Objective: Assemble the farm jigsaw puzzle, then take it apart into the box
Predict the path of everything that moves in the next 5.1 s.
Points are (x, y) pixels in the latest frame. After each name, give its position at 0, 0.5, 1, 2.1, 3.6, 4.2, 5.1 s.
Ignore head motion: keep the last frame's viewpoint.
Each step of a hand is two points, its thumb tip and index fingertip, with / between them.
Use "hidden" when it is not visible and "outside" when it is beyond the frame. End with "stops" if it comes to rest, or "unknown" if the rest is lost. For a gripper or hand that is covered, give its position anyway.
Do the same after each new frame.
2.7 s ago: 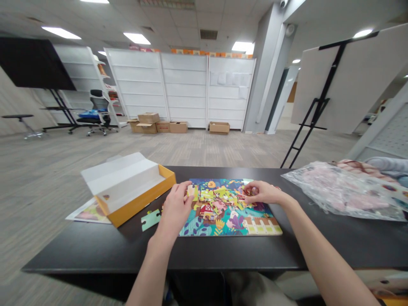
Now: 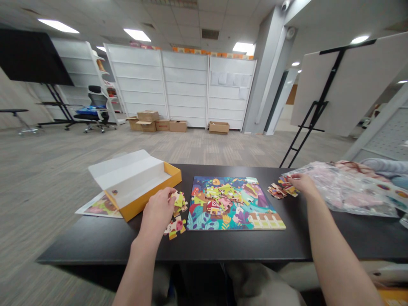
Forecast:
pink pig puzzle piece: (224, 203) (224, 203) (224, 203) hidden hidden hidden (217, 209)
yellow patterned puzzle piece: (179, 200) (179, 200) (179, 200) (173, 192) (173, 202) stops
left hand: (172, 196)/(174, 193) (173, 197)/(175, 194) (173, 197)/(176, 194) (165, 188)/(166, 186) (218, 216)/(216, 206) (220, 207)/(217, 203) (214, 204)/(214, 196)
right hand: (288, 179)/(289, 180) (288, 173)/(289, 173) (285, 174)/(285, 177) (239, 179)/(240, 181) (230, 191)/(232, 194) (246, 182)/(248, 183) (223, 202)/(227, 206)

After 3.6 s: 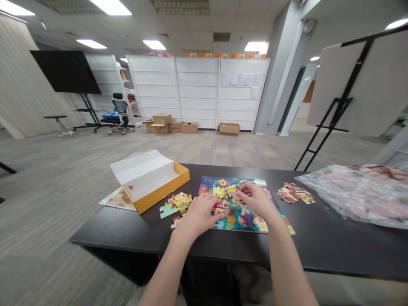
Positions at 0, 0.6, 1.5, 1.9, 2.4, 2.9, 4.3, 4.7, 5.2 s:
pink pig puzzle piece: hidden hidden (221, 209) (211, 223) (209, 220) (211, 220) stops
left hand: (223, 215)/(221, 206) (225, 207)/(223, 203) (218, 204)/(219, 195) (211, 212)/(217, 208) (209, 230)/(211, 215) (212, 229)/(215, 214) (217, 217)/(217, 210) (202, 201)/(204, 194) (197, 200)/(200, 194)
right hand: (235, 192)/(238, 195) (253, 183)/(254, 184) (227, 202)/(232, 206) (225, 213)/(231, 215) (248, 189)/(249, 192) (239, 199)/(239, 193) (242, 201)/(240, 194) (241, 200)/(241, 194) (243, 198)/(242, 192)

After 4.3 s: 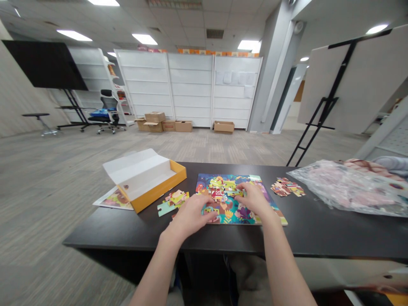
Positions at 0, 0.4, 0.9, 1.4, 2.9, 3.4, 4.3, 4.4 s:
pale green sky puzzle piece: hidden hidden hidden hidden (232, 194) (234, 192) (223, 195) (220, 194)
left hand: (215, 212)/(215, 206) (200, 197)/(202, 191) (194, 197)/(197, 191) (197, 199)/(201, 195) (214, 199)/(217, 196) (215, 199)/(218, 196) (219, 203)/(223, 190) (216, 202)/(221, 189)
right hand: (238, 196)/(237, 190) (238, 196)/(237, 190) (240, 193)/(238, 187) (239, 199)/(239, 191) (234, 199)/(235, 190) (237, 199)/(235, 188) (231, 202)/(225, 188) (234, 200)/(228, 189)

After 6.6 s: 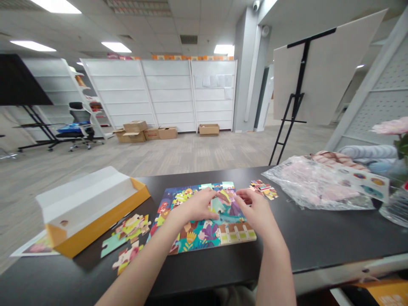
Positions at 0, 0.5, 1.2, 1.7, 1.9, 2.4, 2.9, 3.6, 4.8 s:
pale green sky puzzle piece: (217, 205) (209, 198) (202, 187) (199, 187) (198, 187) stops
left hand: (217, 217)/(224, 200) (210, 208)/(213, 188) (162, 199)/(166, 198) (171, 197)/(172, 194) (174, 201)/(172, 191) (193, 191)/(191, 185) (199, 193)/(197, 188) (199, 192)/(198, 188) (183, 199)/(184, 197)
right hand: (235, 196)/(233, 197) (218, 198)/(217, 198) (208, 185)/(204, 183) (196, 190)/(192, 189) (196, 196)/(192, 198) (205, 187)/(202, 187) (208, 190)/(207, 189) (209, 189)/(205, 189) (207, 184)/(205, 185)

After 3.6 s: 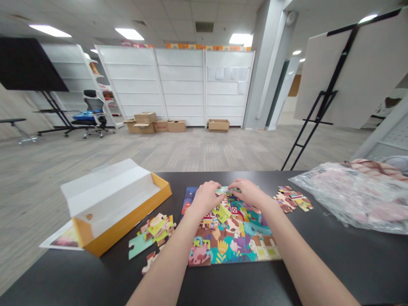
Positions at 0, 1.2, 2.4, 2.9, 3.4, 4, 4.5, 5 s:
brown and green puzzle piece: hidden hidden (248, 228) (267, 206) (274, 223) (271, 214) (270, 214) (254, 201)
yellow-green puzzle piece: hidden (209, 199) (184, 206) (180, 211) stops
left hand: (223, 194)/(221, 189) (212, 201)/(211, 199) (182, 214)/(183, 199) (178, 215)/(179, 205) (279, 293)/(284, 267) (286, 286)/(283, 262) stops
right hand: (233, 191)/(228, 191) (232, 186)/(229, 186) (245, 235)/(246, 222) (266, 205)/(272, 206) (278, 222)/(278, 216) (273, 209)/(275, 209) (270, 211)/(272, 209) (251, 205)/(255, 197)

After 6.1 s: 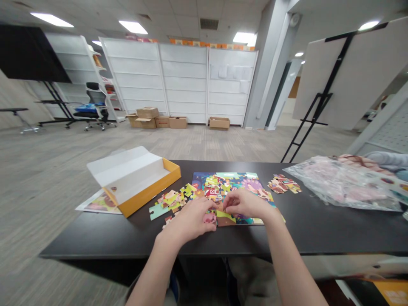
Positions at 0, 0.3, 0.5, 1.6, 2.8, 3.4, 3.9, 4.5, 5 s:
green puzzle piece with white tab: hidden hidden hidden hidden (211, 198) (214, 179) (212, 178) (204, 175) (196, 173)
green patterned puzzle piece: hidden hidden hidden hidden (228, 190) (258, 175) (243, 190) (244, 183) (222, 185)
left hand: (214, 227)/(219, 211) (215, 226)/(221, 213) (216, 225)/(220, 215) (219, 226)/(222, 212) (219, 200)/(217, 195) (211, 183)/(206, 179) (209, 181)/(203, 178) (199, 180)/(194, 175) (193, 177)/(187, 174)
right hand: (228, 212)/(224, 211) (229, 211)/(224, 212) (230, 212)/(224, 213) (234, 207)/(229, 207) (233, 188)/(230, 184) (258, 173)/(257, 172) (243, 194)/(238, 190) (241, 186)/(239, 179) (222, 186)/(221, 183)

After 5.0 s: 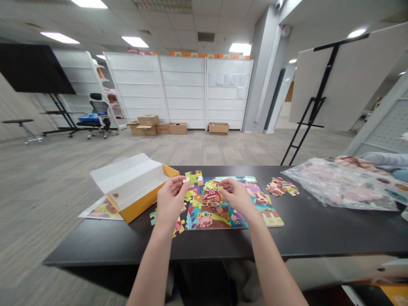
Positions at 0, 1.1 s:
green patterned puzzle piece: (220, 190) (210, 187)

